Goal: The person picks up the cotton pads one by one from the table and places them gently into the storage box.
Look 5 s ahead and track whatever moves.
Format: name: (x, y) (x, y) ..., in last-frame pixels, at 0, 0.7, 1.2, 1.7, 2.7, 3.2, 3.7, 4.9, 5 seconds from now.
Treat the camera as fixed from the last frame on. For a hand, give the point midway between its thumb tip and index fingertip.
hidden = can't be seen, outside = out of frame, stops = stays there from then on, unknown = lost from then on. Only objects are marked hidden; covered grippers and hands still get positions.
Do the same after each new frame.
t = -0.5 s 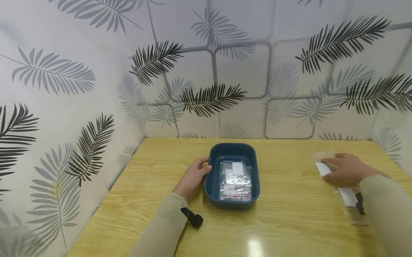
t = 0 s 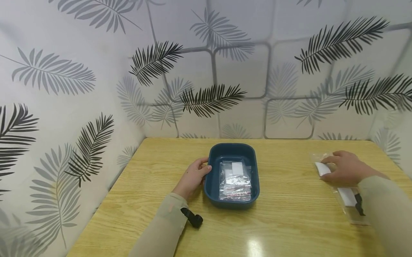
white cotton pad in clear bag: (323, 168) (310, 163) (283, 161) (255, 161) (232, 176) (231, 179) stops
right hand: (312, 168) (300, 163) (275, 161) (253, 161) (232, 162) (234, 162) (247, 164) (331, 188) (335, 191)

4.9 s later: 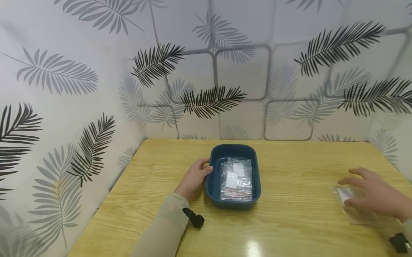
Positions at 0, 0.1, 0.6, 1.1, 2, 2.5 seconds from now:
white cotton pad in clear bag: (346, 196) (346, 196) (349, 198) (346, 196) (274, 165) (241, 159)
right hand: (330, 189) (334, 192) (336, 194) (333, 193) (268, 164) (239, 158)

